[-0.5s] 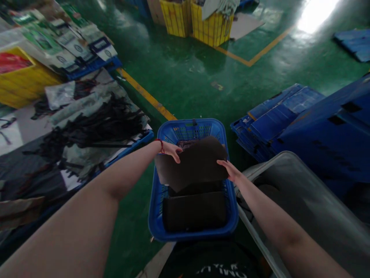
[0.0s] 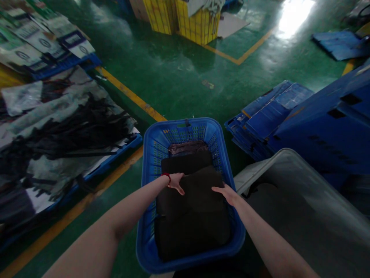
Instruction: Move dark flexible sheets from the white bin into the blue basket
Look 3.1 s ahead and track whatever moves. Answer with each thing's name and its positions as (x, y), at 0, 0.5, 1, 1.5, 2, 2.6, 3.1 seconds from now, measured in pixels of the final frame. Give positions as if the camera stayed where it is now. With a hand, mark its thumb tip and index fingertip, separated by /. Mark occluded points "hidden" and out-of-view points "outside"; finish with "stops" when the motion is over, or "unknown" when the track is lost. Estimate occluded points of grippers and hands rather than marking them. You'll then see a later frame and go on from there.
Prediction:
thick stack of dark flexible sheets: (194, 196) (194, 194) (192, 198) (188, 200) (184, 183) (183, 164) (185, 164)
left hand: (182, 195)/(185, 179) (190, 194)/(184, 179) (169, 198)/(169, 186) (160, 203)/(161, 190) (158, 189)/(154, 173) (165, 180)/(157, 166) (171, 176)/(165, 163)
right hand: (215, 189)/(214, 181) (212, 186)/(213, 178) (212, 190)/(212, 180) (212, 191)/(211, 181) (214, 180)/(214, 169) (206, 169)/(211, 157) (204, 165)/(208, 154)

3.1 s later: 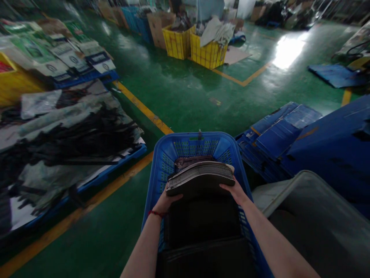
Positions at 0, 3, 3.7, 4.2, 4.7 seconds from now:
thin stack of dark flexible sheets: hidden hidden (281, 211) (284, 209) outside

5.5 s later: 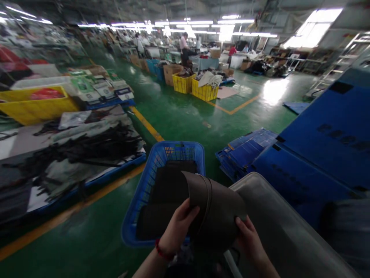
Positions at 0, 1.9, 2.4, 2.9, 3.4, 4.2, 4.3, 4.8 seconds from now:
thin stack of dark flexible sheets: (213, 210) (168, 208) (165, 200) (168, 195) (158, 198) (164, 163) (167, 159) (174, 174)
left hand: (200, 209)/(202, 198) (165, 195)/(173, 189) (154, 179)/(158, 174) unknown
right hand: (238, 219)/(234, 209) (196, 208)/(196, 215) (192, 232)/(181, 222) (182, 200)/(178, 184) (184, 199)/(182, 189) (184, 166)/(186, 162) (186, 161)/(188, 157) (188, 174)/(190, 173)

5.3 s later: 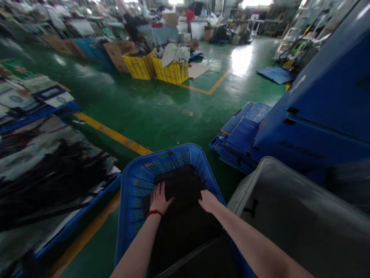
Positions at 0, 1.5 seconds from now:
left hand: (172, 195)/(161, 183) (241, 211)/(239, 208)
right hand: (198, 200)/(198, 196) (248, 212)/(248, 212)

